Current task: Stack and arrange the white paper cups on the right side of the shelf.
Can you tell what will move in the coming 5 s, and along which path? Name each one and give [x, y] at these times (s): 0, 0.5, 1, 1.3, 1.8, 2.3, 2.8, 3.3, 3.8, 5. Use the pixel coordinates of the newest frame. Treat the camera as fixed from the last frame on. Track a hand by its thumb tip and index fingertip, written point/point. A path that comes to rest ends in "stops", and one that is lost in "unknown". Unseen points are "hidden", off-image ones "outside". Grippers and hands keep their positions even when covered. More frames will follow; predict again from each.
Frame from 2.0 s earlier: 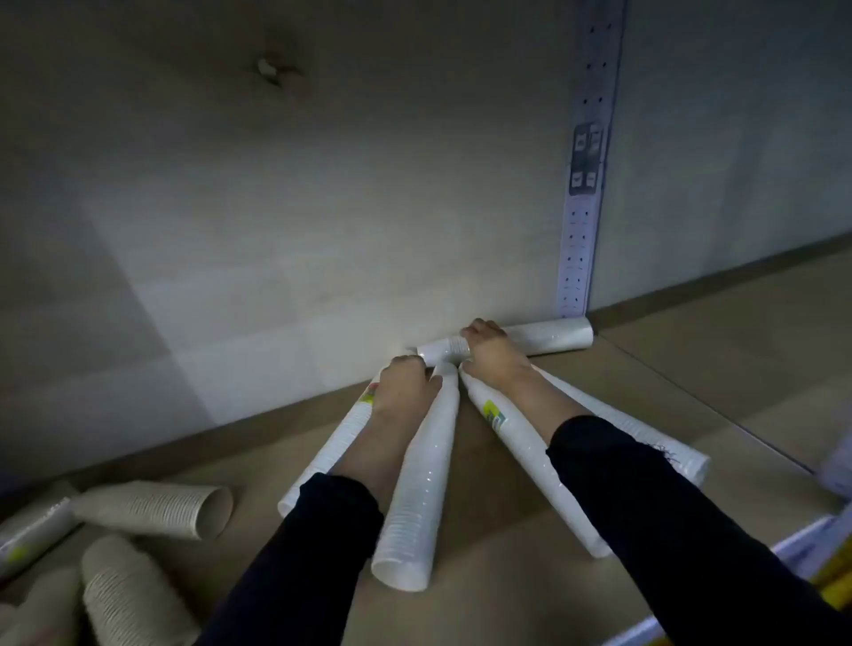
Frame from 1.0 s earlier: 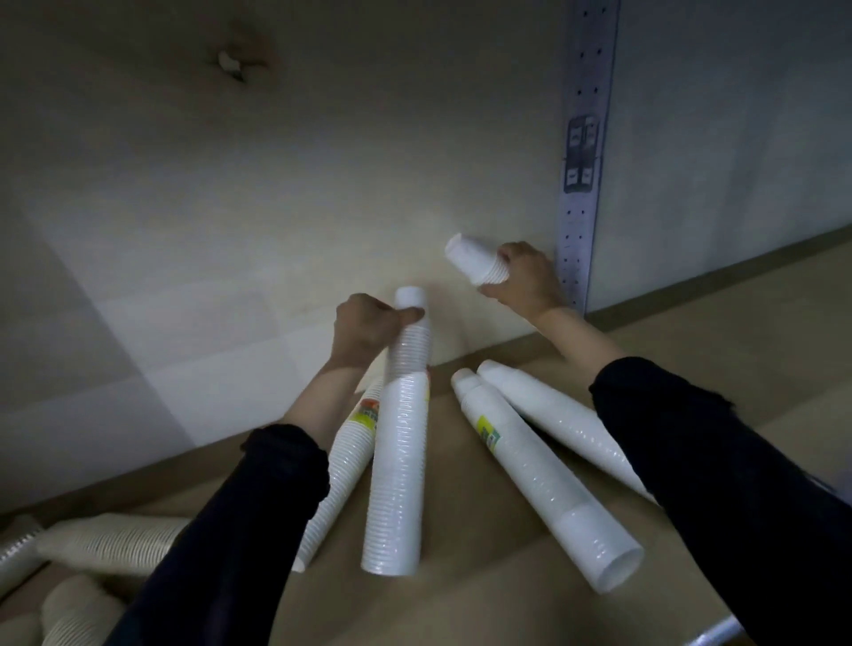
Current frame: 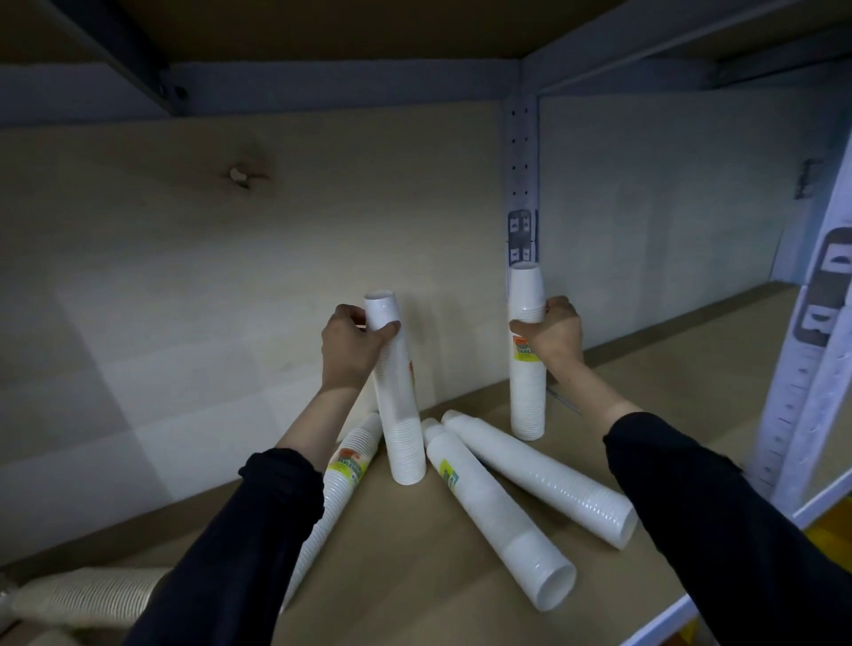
stack of white paper cups: [494, 510] [494, 510] [494, 510] [494, 510] [501, 512] [491, 418] [483, 420] stops
stack of white paper cups: [543, 477] [543, 477] [543, 477] [543, 477] [536, 473] [576, 409] [572, 415] [574, 415] [567, 416] [567, 416]
stack of white paper cups: [333, 495] [333, 495] [333, 495] [333, 495] [333, 495] [333, 495] [333, 495] [333, 495] [333, 495] [318, 509]
left hand: [391, 321]/[360, 315] [387, 333]/[355, 322] [439, 424]/[423, 417] [464, 458]/[445, 474] [493, 463]/[470, 472] [512, 418]/[464, 389] [506, 425]/[458, 394] [489, 432]/[449, 404] [431, 496]/[414, 474] [118, 546]/[78, 555]
right hand: [511, 327]/[539, 313] [517, 324]/[547, 312] [522, 427]/[537, 424] [498, 466]/[522, 442] [518, 465]/[538, 449] [550, 411]/[590, 388] [548, 421]/[587, 399] [553, 431]/[588, 409] [538, 502]/[563, 486] [300, 498]/[331, 496]

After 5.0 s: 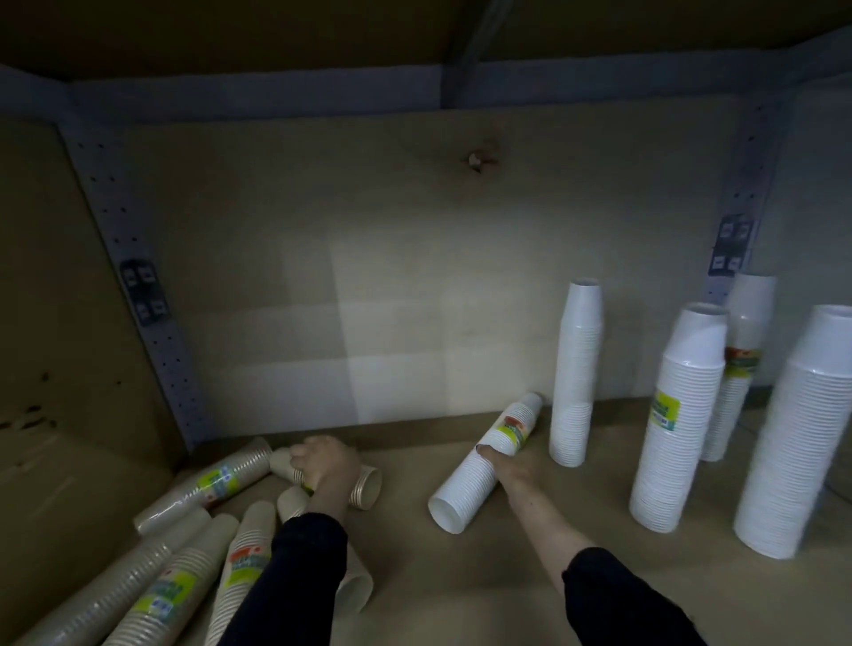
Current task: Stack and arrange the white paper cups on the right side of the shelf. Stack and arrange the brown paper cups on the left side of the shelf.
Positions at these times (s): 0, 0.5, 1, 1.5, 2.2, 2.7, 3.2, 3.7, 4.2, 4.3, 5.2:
stack of white paper cups: [486, 462] [487, 466] [489, 437] [509, 385] [501, 385] stops
stack of brown paper cups: [326, 476] [343, 480] [379, 445] [437, 422] [436, 433] stops
stack of brown paper cups: [333, 557] [333, 557] [333, 557] [333, 557] [333, 557] [333, 557] [333, 557] [333, 557] [318, 559] [317, 558] [368, 430]
stack of brown paper cups: [244, 570] [244, 570] [244, 570] [244, 570] [244, 570] [244, 570] [244, 570] [244, 570] [255, 590] [256, 587] [327, 475]
left hand: [340, 442]/[312, 441] [352, 456]/[310, 452] [390, 441]/[357, 436] [460, 438]/[421, 415] [463, 455]/[417, 433] [449, 469]/[418, 446] [425, 508]/[412, 487] [312, 509]/[303, 491] [263, 526]/[226, 515] [259, 526]/[229, 514] [336, 486]/[307, 462]
right hand: [477, 447]/[498, 455] [476, 454]/[497, 455] [480, 440]/[491, 443] [489, 427]/[518, 401] [486, 429]/[514, 406] [489, 445]/[518, 429] [463, 499]/[480, 475] [380, 518]/[395, 490] [307, 538]/[347, 517] [303, 544]/[344, 520] [357, 452]/[387, 436]

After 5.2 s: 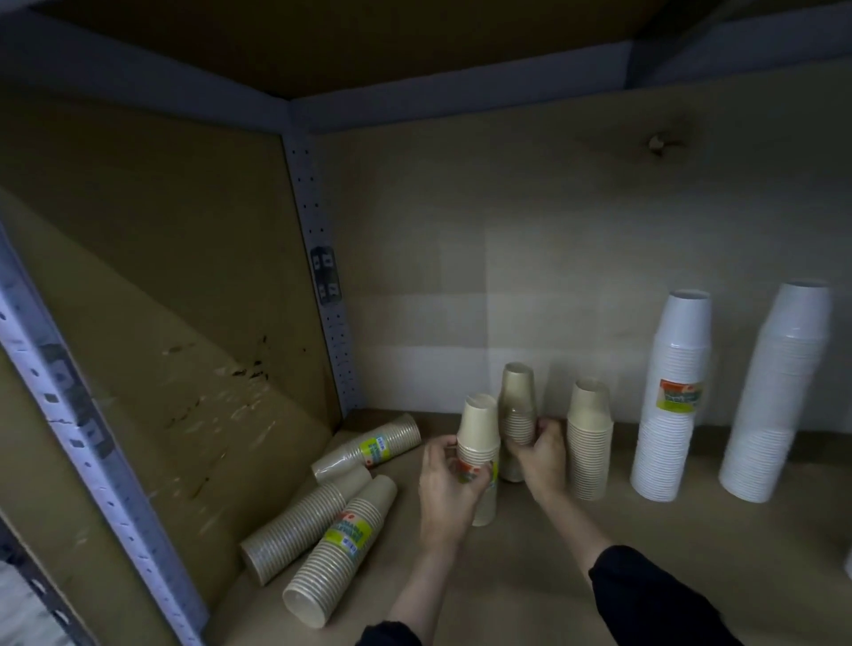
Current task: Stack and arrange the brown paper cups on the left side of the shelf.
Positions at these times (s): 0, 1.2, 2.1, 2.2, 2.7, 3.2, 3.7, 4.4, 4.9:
stack of brown paper cups: [304, 525] [304, 525] [325, 506] [324, 507] [321, 517] [323, 461] [312, 448] stops
stack of brown paper cups: [367, 449] [367, 449] [361, 453] [359, 451] [351, 451] [363, 402] [372, 408] [364, 419] [364, 419]
left hand: [485, 469]/[461, 441] [456, 525]/[442, 496] [306, 507]/[303, 482] [309, 506]/[303, 481] [329, 519]/[309, 489] [330, 466]/[305, 449] [326, 459]/[294, 445] [303, 521]/[298, 509] [304, 536]/[299, 531]
right hand: [500, 441]/[529, 430] [506, 505]/[517, 490] [357, 475]/[359, 446] [346, 459]/[346, 432] [350, 449]/[345, 432] [359, 404]/[378, 379] [367, 414]/[399, 393] [372, 455]/[393, 457] [353, 494]/[378, 498]

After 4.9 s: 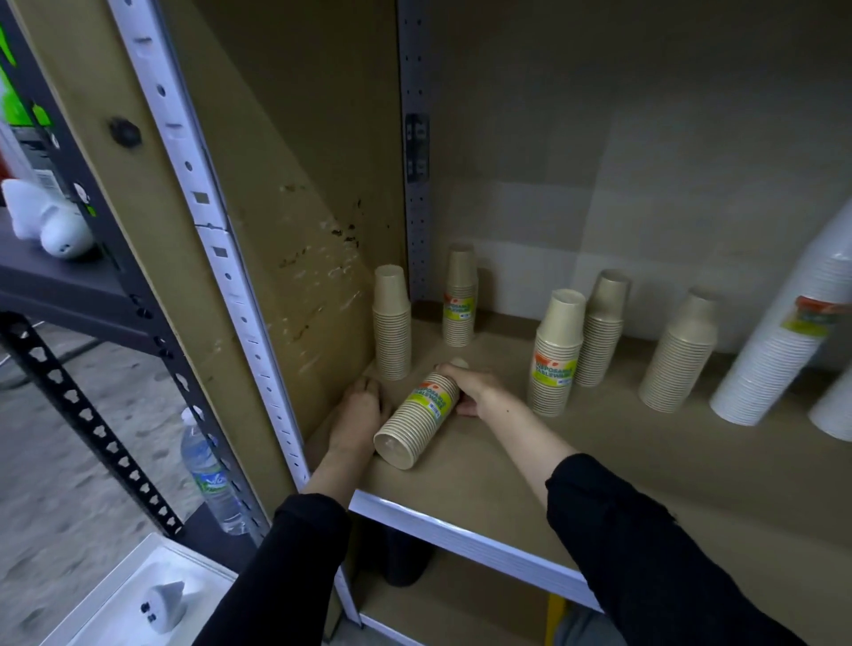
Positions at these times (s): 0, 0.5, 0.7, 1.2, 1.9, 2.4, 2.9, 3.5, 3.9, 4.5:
stack of brown paper cups: [421, 414] [437, 354] stops
left hand: [382, 397]/[375, 394] [384, 396]/[375, 392] [383, 397]/[374, 389] [383, 397]/[374, 391] [387, 410]/[381, 402] [375, 352]/[369, 344] [380, 270]/[380, 253] [382, 278]/[383, 267] [397, 278]/[392, 272] [400, 281]/[396, 268]
right hand: [432, 368]/[451, 377] [426, 325]/[457, 300] [421, 343]/[453, 312] [420, 343]/[451, 320] [470, 390]/[483, 376] [495, 364]/[506, 349] [600, 268]/[607, 245] [609, 270]/[611, 257] [606, 276]/[599, 275] [606, 282]/[608, 275]

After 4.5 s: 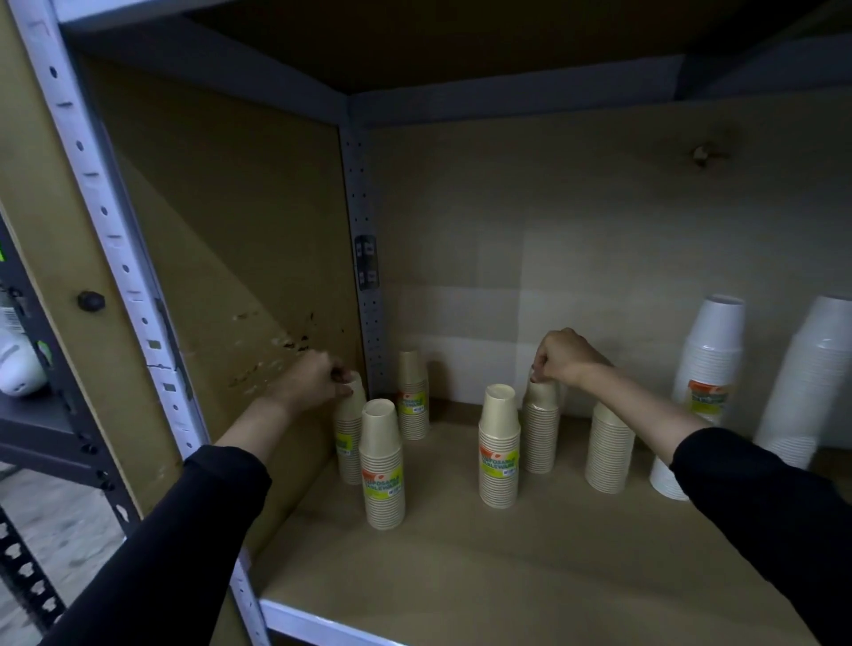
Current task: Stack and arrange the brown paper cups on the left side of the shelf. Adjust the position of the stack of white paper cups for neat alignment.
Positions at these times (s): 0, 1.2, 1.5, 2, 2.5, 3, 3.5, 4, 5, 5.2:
stack of white paper cups: [807, 389] [807, 389] [807, 389] [807, 389] [807, 389] [807, 389] [807, 389] [802, 405] [819, 414] [820, 417]
stack of brown paper cups: [349, 429] [352, 431] [351, 430] [353, 410] stops
left hand: [349, 385]/[347, 373] [359, 382]/[357, 376] [360, 382]/[357, 379] [398, 339]/[396, 338] [523, 364]/[522, 364] [608, 389]/[608, 391] [629, 372]/[625, 365] [646, 369]/[624, 366] [628, 386]/[617, 382] [629, 381]/[610, 370]
right hand: [535, 374]/[537, 367] [543, 382]/[532, 374] [541, 377]/[530, 372] [557, 374]/[551, 376] [634, 386]/[623, 379] [779, 413]/[767, 417] outside/[843, 361] [831, 300]/[836, 283] [842, 307]/outside [842, 314]/outside

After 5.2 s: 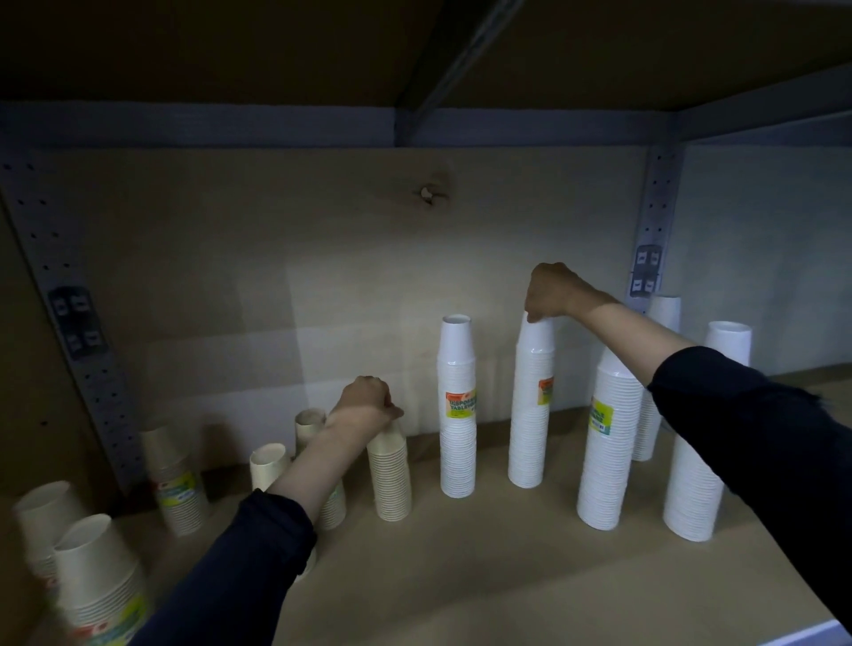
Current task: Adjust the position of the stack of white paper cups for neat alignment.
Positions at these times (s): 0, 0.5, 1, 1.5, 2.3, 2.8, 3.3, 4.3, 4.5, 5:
stack of white paper cups: [610, 434] [610, 434] [610, 434] [610, 434] [610, 434] [610, 434] [610, 434] [636, 439] stops
stack of white paper cups: [700, 459] [700, 459] [700, 459] [700, 459] [700, 459] [700, 459] [747, 442] [760, 443] [756, 442] [751, 441]
stack of brown paper cups: [389, 466] [391, 469] [391, 467] [393, 465] [392, 424] stops
left hand: [401, 404]/[387, 396] [385, 411]/[395, 402] [395, 411]/[396, 401] [386, 413]/[395, 404] [451, 419]/[453, 404] [562, 361]/[564, 345] [610, 320]/[615, 304] [660, 336]/[641, 329] [652, 341]/[647, 325] [649, 339]/[642, 323]
right hand: [529, 319]/[540, 317] [527, 316]/[535, 304] [531, 322]/[529, 309] [523, 319]/[530, 305] [614, 297]/[610, 288] [742, 305]/[741, 300] [697, 324]/[712, 315] [746, 334]/[733, 318] [722, 331]/[730, 320] [739, 335]/[722, 320]

